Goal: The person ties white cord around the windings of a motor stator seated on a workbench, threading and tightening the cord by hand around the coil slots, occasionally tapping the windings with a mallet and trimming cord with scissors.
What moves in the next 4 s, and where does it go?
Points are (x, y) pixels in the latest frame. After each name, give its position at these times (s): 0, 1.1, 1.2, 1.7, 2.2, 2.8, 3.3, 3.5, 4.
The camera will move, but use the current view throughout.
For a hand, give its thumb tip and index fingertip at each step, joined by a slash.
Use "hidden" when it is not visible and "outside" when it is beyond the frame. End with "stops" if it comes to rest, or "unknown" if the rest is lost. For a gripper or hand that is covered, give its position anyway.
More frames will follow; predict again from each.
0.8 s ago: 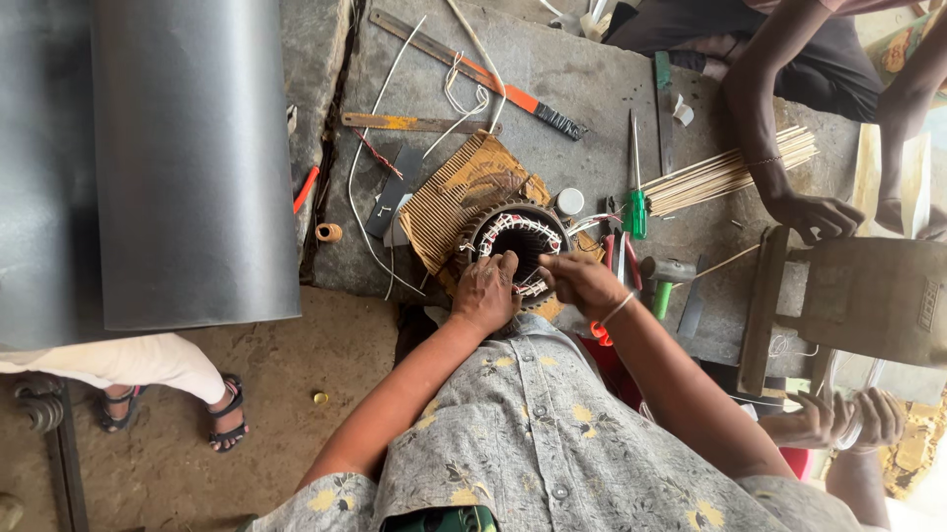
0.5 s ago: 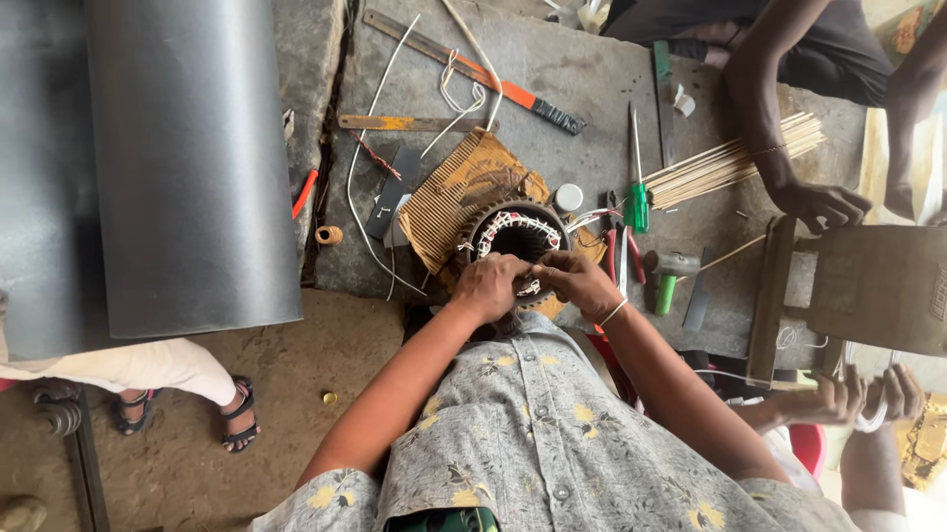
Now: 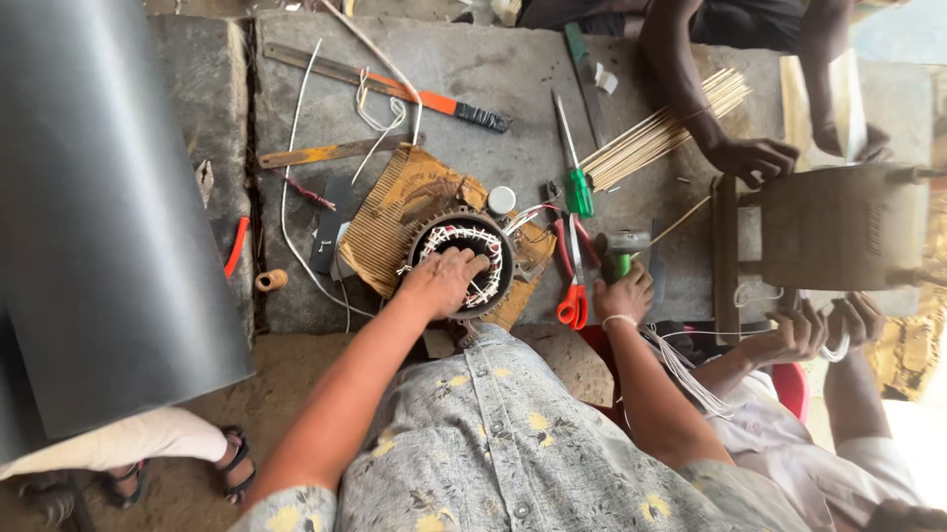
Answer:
mallet with green handle: (626, 250) (492, 326) (497, 327) (530, 264) (478, 271) (497, 270) (484, 273) (495, 243) (472, 252)
white binding cord: (476, 290) hidden hidden (509, 319) (509, 321) (508, 341) (513, 330) (514, 321) (508, 323)
left hand: (466, 280)/(487, 267) (497, 260)/(543, 259) (503, 254)/(547, 257) (511, 381)/(531, 339) (511, 401)/(541, 358) (508, 412)/(536, 375) (514, 402)/(547, 358) (511, 404)/(545, 359) (515, 398)/(547, 352)
right hand: (592, 269)/(641, 247) (495, 337)/(514, 320) (494, 331)/(515, 312) (539, 291)/(543, 281) (495, 295)/(508, 281) (500, 291)/(519, 292) (496, 292)/(516, 285) (511, 272)/(527, 259) (491, 274)/(510, 263)

